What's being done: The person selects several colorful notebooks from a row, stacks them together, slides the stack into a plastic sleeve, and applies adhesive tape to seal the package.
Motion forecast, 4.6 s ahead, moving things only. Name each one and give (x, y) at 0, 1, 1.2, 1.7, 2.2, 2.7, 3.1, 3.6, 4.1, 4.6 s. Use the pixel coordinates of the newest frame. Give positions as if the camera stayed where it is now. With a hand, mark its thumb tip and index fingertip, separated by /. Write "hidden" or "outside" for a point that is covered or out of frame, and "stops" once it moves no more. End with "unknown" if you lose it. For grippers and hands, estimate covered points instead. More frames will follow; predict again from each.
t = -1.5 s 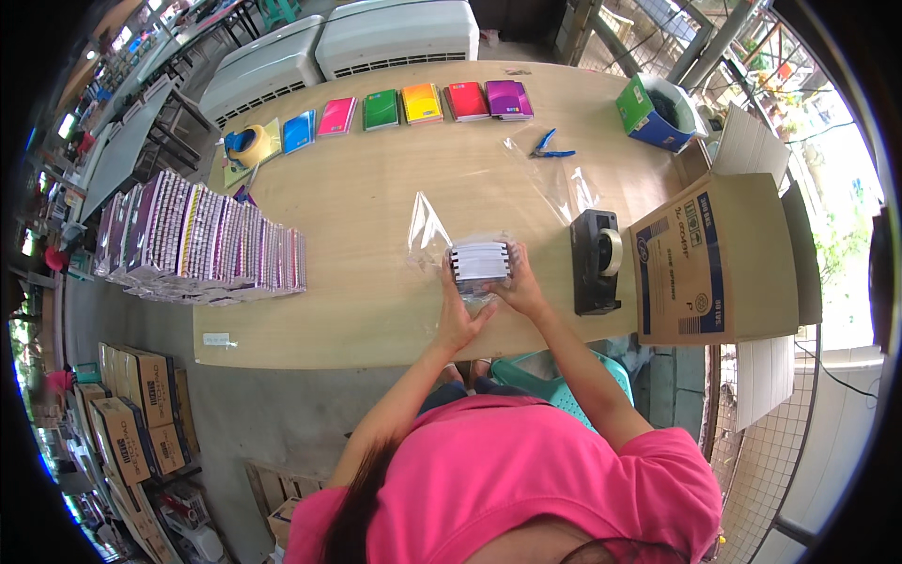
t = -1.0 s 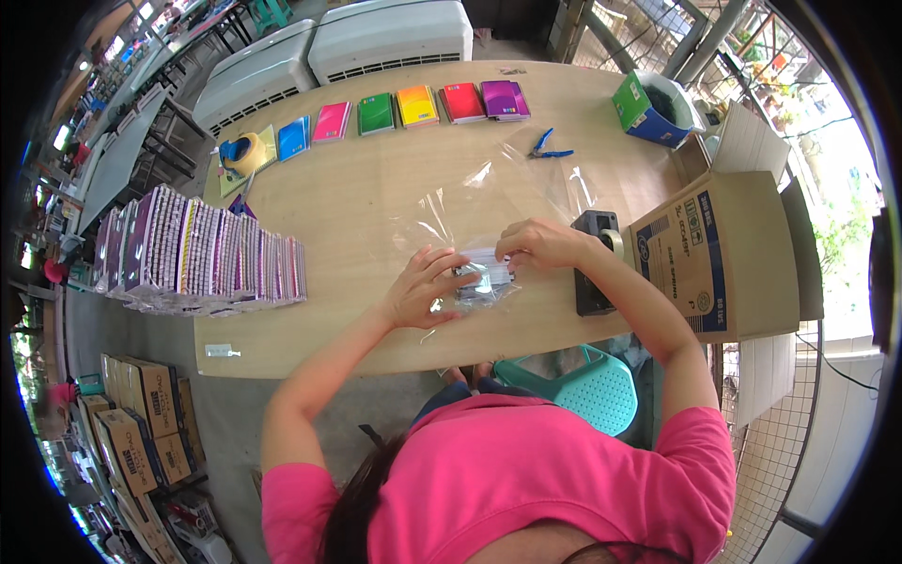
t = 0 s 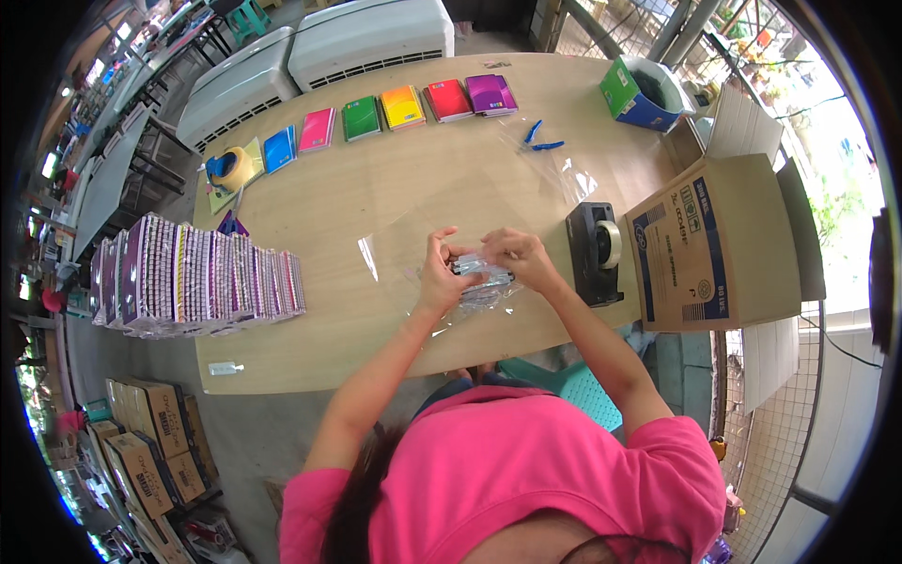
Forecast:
plastic-wrapped notebook bundle: (481, 276) (487, 273) (488, 278) (485, 266) (489, 279) (492, 278) (493, 283) stops
left hand: (485, 273)/(476, 264) (487, 276)/(483, 281) (489, 279)/(487, 284) (476, 282)/(451, 220) (461, 300)/(490, 272) (494, 302)/(446, 257) (476, 318)/(498, 289) (479, 325)/(513, 295) (484, 327)/(504, 292) (490, 318)/(488, 301)
right hand: (490, 270)/(481, 249) (568, 310)/(565, 309) (504, 279)/(541, 245) (506, 316)/(509, 302) (523, 296)/(508, 270) (510, 319)/(527, 245) (534, 279)/(528, 276) (496, 283)/(483, 267) (496, 284)/(482, 229) (493, 285)/(479, 227)

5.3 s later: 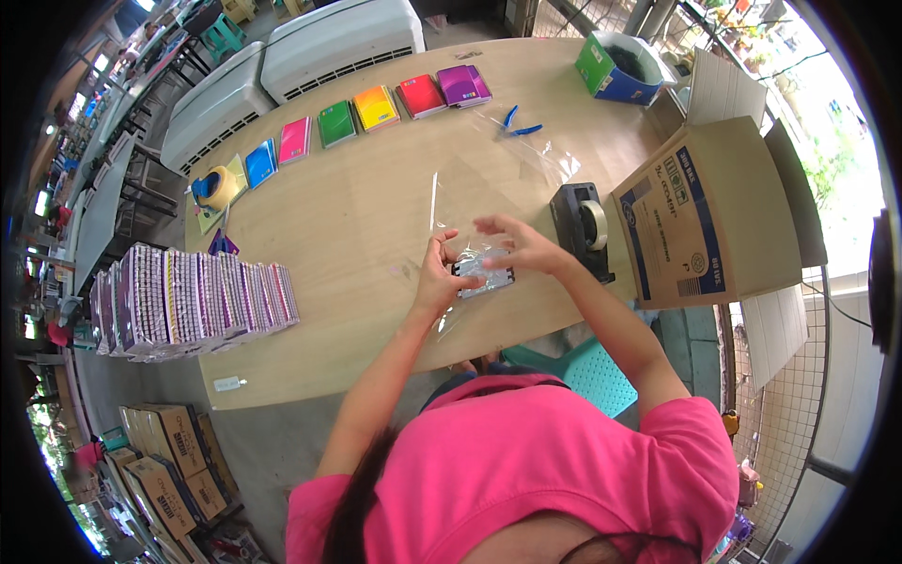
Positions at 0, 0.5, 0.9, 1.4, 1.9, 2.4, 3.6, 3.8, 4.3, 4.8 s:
plastic-wrapped notebook bundle: (483, 272) (489, 275) (486, 272) (485, 269) (488, 268) (487, 271) (154, 245) (97, 316) (111, 294) (111, 294)
left hand: (482, 280)/(455, 233) (487, 282)/(486, 264) (486, 277)/(493, 253) (478, 285)/(483, 270) (480, 280)/(483, 273) (480, 282)/(484, 273) (482, 319)/(472, 287) (481, 323)/(470, 290) (459, 342)/(464, 322) (273, 159)/(257, 168)
right hand: (487, 261)/(477, 225) (496, 295)/(492, 282) (498, 289)/(489, 278) (498, 284)/(490, 279) (609, 260)/(609, 270) (520, 283)/(535, 253) (168, 277)/(113, 237) (115, 328)/(82, 324) (410, 251)/(407, 239) (371, 148)/(377, 143)

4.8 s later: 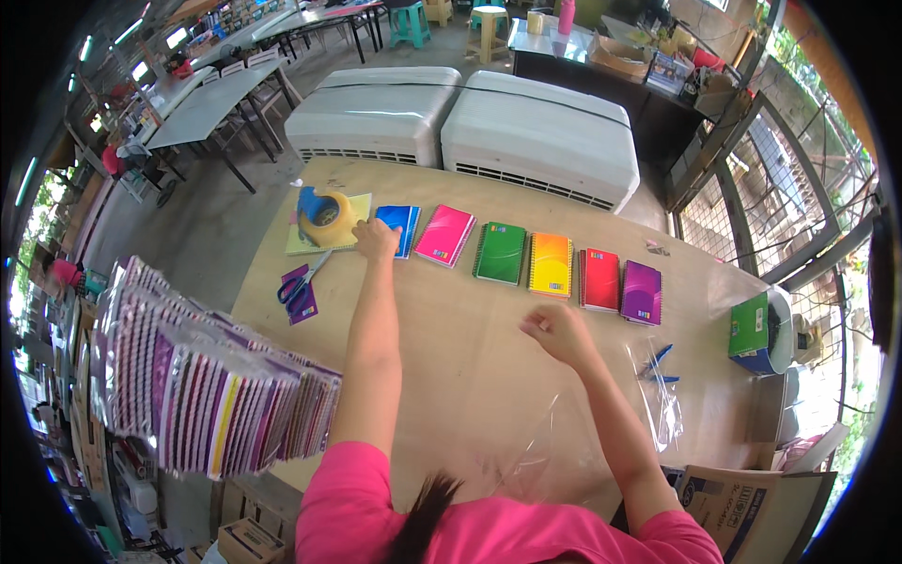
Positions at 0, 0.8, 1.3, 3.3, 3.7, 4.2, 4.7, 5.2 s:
blue spiral notebook: (397, 230) (401, 272) (449, 276) (492, 358) (497, 355) (505, 374) stops
pink spiral notebook: (445, 234) (436, 185) (444, 270) (524, 346) (527, 341) (539, 374) (542, 369) (537, 367)
green spiral notebook: (500, 252) (500, 252) (496, 250) (516, 309) (519, 306) (514, 301) (510, 295) (505, 290)
yellow spiral notebook: (550, 264) (550, 264) (550, 264) (493, 311) (496, 310) (503, 317) hidden hidden
orange-yellow spiral notebook: hidden hidden hidden (553, 264) (549, 263) (535, 344) (512, 329) (518, 328)
left hand: (397, 228)/(374, 224) (389, 274)/(390, 257) (438, 266)/(433, 255) (481, 313)/(491, 304) (485, 312)/(492, 302) (495, 321)/(510, 315) (500, 330)/(515, 325) (507, 329)/(506, 308)
right hand: (523, 328)/(530, 322) (446, 195)/(448, 179) (509, 247)/(523, 227) (599, 275)/(610, 272) (559, 273)/(583, 257) (531, 324)/(517, 305) (594, 286)/(618, 273) (595, 292)/(624, 275)

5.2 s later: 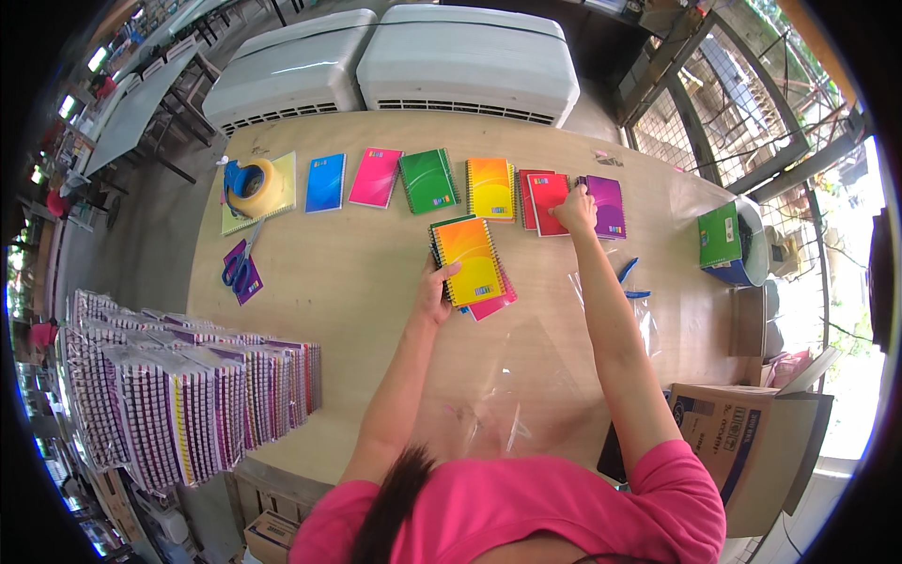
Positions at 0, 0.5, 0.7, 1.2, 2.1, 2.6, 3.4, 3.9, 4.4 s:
blue spiral notebook: (464, 309) (467, 309) hidden hidden hidden hidden hidden hidden (605, 485)
pink spiral notebook: (495, 299) (497, 300) (514, 308) (468, 317) (508, 333) (514, 334) (534, 394) (549, 474) hidden
green spiral notebook: (448, 223) (451, 223) (439, 229) (408, 246) hidden hidden hidden hidden hidden
orange-yellow spiral notebook: (469, 261) (473, 261) (472, 272) (458, 278) (501, 281) (511, 282) (552, 349) hidden hidden
red spiral notebook: (550, 203) (550, 200) (502, 259) (431, 289) (490, 321) (501, 319) (536, 370) hidden hidden
green spiral notebook: (427, 180) (427, 180) (427, 180) (427, 175) (469, 288) (479, 287) (517, 347) (496, 425) hidden
purple spiral notebooks: (605, 206) (605, 206) (605, 206) (605, 206) (604, 209) (588, 204) (593, 327) (518, 449) (593, 450)
left hand: (457, 263)/(454, 242) (464, 258)/(462, 240) (468, 258)/(475, 245) (417, 278)/(413, 265) (463, 292)/(468, 277) (473, 290)/(471, 275) (510, 339)/(513, 315) (503, 451)/(518, 412) (523, 473)/(535, 449)
right hand: (549, 212)/(579, 192) (561, 199)/(572, 184) (524, 248)/(533, 227) (423, 202)/(423, 176) (613, 210)/(623, 217) (585, 203)/(603, 200) (610, 335)/(591, 315) (529, 441)/(532, 408) (602, 492)/(602, 458)

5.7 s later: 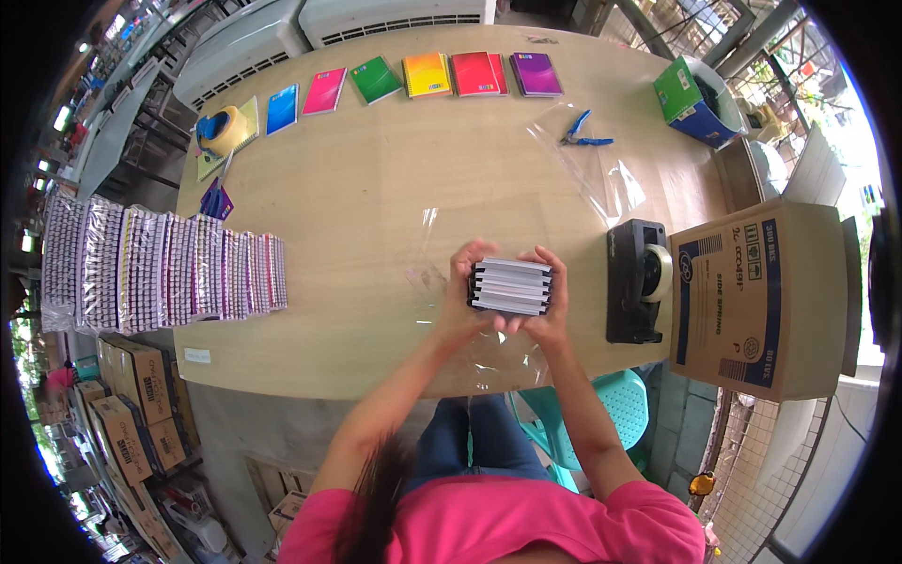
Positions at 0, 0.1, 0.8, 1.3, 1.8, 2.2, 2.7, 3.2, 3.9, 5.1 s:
blue spiral notebook: (507, 307) (509, 309) (504, 323) (526, 299) (495, 290) (490, 297) (488, 297) (488, 297) (488, 297) (475, 292)
purple spiral notebooks: (513, 265) (513, 263) (507, 274) (519, 248) hidden hidden hidden hidden hidden hidden
clear plastic sheet: (490, 303) (490, 303) (490, 303) (493, 295) (489, 303) (493, 300) (496, 307) (500, 293) (491, 274) (475, 284)
left hand: (514, 314)/(480, 245) (514, 317)/(486, 255) (510, 324)/(478, 255) (487, 323)/(447, 270) (442, 338)/(412, 253) (441, 338)/(411, 253) (439, 400)/(447, 379) (442, 378)/(443, 332) (511, 351)/(516, 308) (510, 334)/(506, 299)
right hand: (497, 324)/(539, 249) (495, 325)/(536, 253) (496, 343)/(537, 270) (511, 303)/(534, 249) (482, 301)/(476, 258) (476, 307)/(472, 263) (486, 399)/(455, 346) (566, 331)/(562, 320) (540, 248)/(545, 244) (490, 290)/(485, 288)

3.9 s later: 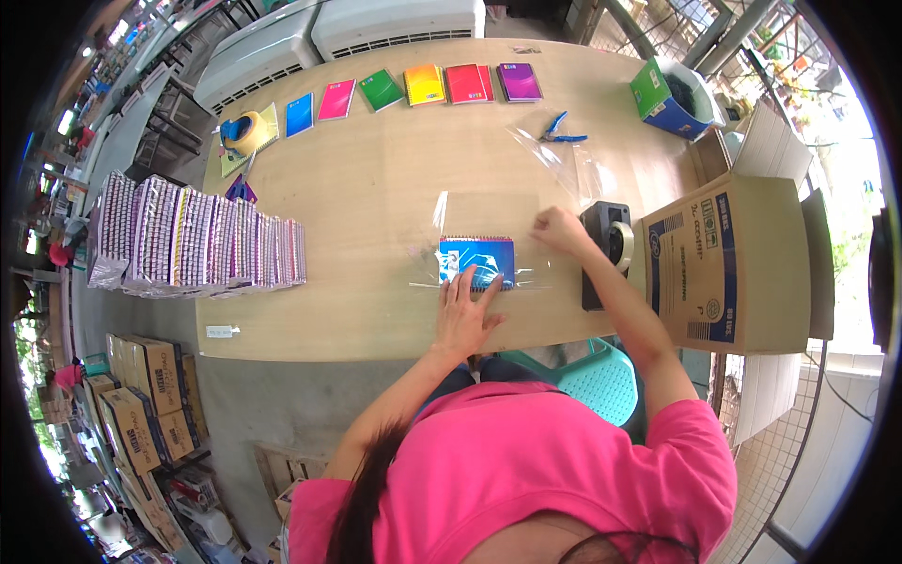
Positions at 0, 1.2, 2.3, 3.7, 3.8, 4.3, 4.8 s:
left hand: (499, 314)/(502, 275) (499, 302)/(495, 271) (416, 263)/(416, 242) (493, 298)/(498, 260) (494, 301)/(496, 260) (507, 312)/(499, 264) (495, 295)/(448, 254)
right hand: (525, 229)/(530, 227) (481, 262)/(477, 259) (490, 285)/(482, 259) (623, 299)/(621, 303) (616, 310)/(610, 314) (479, 262)/(467, 196) (484, 275)/(485, 221)

